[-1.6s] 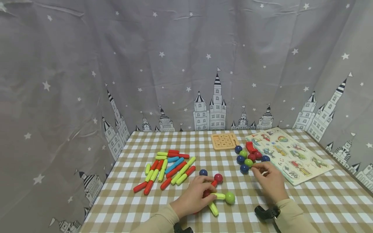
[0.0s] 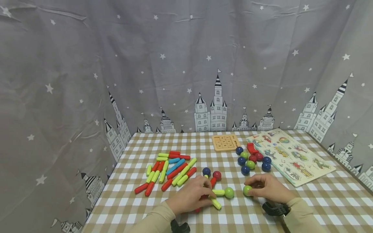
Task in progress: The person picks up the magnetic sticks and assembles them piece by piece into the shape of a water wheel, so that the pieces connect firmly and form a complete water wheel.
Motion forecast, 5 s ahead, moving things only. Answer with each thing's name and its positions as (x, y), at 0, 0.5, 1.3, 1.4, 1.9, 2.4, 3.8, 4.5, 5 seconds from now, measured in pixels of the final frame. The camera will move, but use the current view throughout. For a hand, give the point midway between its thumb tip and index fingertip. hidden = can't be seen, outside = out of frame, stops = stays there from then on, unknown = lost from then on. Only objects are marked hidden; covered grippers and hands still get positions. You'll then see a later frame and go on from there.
magnetic water wheel assembly: (210, 191) (211, 188) (207, 191) (207, 191) (206, 191) (207, 191) (212, 193) (215, 194) (209, 205)
green magnetic ball: (248, 190) (236, 204) (231, 204) (231, 204) (231, 204) (231, 204) (231, 204) (237, 205) (233, 204)
left hand: (208, 201) (209, 195) (199, 187) (198, 186) (198, 186) (195, 186) (200, 190) (207, 197) (204, 206)
right hand: (239, 188) (229, 200) (235, 181) (241, 175) (243, 172) (244, 168) (237, 175) stops

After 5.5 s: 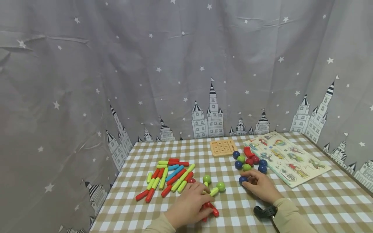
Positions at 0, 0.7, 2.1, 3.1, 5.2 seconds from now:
green magnetic ball: (221, 186) (220, 186) (220, 185) (220, 178) (222, 185)
dark blue magnetic ball: (243, 181) (230, 207) (224, 213) (229, 202) (236, 209)
dark blue magnetic ball: (262, 169) (262, 169) (261, 168) (245, 188) (222, 229)
left hand: (206, 205) (210, 205) (200, 201) (205, 203) (172, 186)
right hand: (234, 178) (224, 205) (252, 166) (236, 186) (228, 176)

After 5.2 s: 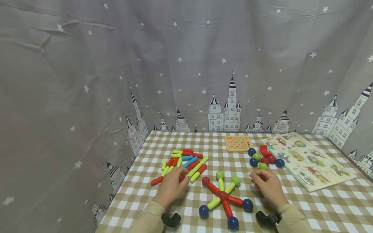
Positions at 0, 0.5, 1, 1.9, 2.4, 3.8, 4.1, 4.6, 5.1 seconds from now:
yellow-green magnetic stick: (195, 177) (194, 176) (192, 176) (190, 187) (199, 197) (204, 201) stops
left hand: (185, 176) (189, 175) (187, 175) (188, 185) (195, 185) (201, 186) (200, 189) stops
right hand: (242, 173) (242, 175) (222, 191) (220, 193) stops

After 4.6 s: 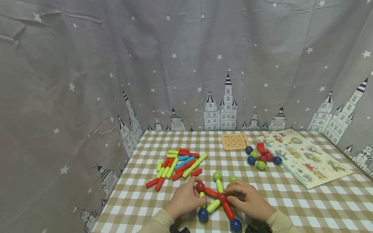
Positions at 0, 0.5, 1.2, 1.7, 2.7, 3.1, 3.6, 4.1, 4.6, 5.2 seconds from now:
yellow-green magnetic stick: (203, 200) (204, 201) (205, 205) (209, 209) stops
red magnetic stick: (177, 175) (177, 175) (177, 175) (177, 175) (184, 173) (200, 182) (204, 184) (206, 186) (205, 188) (201, 195)
left hand: (197, 190) (196, 191) (193, 188) (193, 184) (178, 172) (192, 181) (195, 184) (197, 187) (195, 189) (183, 183)
right hand: (218, 195) (218, 195) (217, 198) (212, 198) (213, 198) (212, 201) (213, 199) (213, 200) (228, 199) (233, 201)

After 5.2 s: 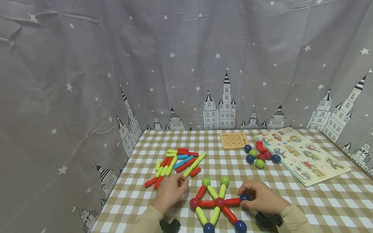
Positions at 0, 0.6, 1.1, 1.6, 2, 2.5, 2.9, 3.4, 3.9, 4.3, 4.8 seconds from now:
red magnetic stick: (195, 172) (196, 172) (204, 172) (215, 178) (217, 181) (217, 182) (214, 184) stops
yellow-green magnetic stick: (201, 157) (201, 157) (201, 157) (201, 157) (201, 157) (201, 157) (201, 157) (201, 157) (201, 157) (201, 161) (200, 166)
left hand: (182, 182) (188, 173) (196, 171) (206, 176) (208, 179) (207, 179) (193, 194) (191, 202) stops
right hand: (231, 199) (230, 199) (230, 198) (230, 198) (229, 198) (229, 198) (228, 199) (229, 167) (198, 151) (196, 158) (196, 161)

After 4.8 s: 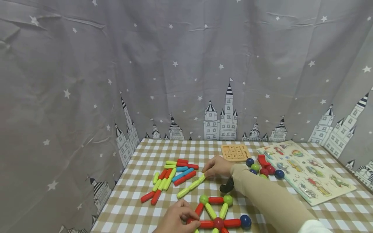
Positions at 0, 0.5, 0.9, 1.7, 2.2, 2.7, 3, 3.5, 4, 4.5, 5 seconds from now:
yellow-green magnetic stick: (201, 179) (210, 178) (238, 195) (239, 210) (239, 212) (236, 210) stops
yellow-green magnetic stick: (194, 186) (194, 185) (194, 185) (194, 185) (194, 185) (194, 185) (194, 185) (193, 187) (190, 186) (208, 189) (230, 192)
right hand: (197, 173) (202, 173) (230, 190) (229, 201) (226, 200) (220, 168) (190, 166) (186, 180) (185, 184) (193, 178) (224, 190)

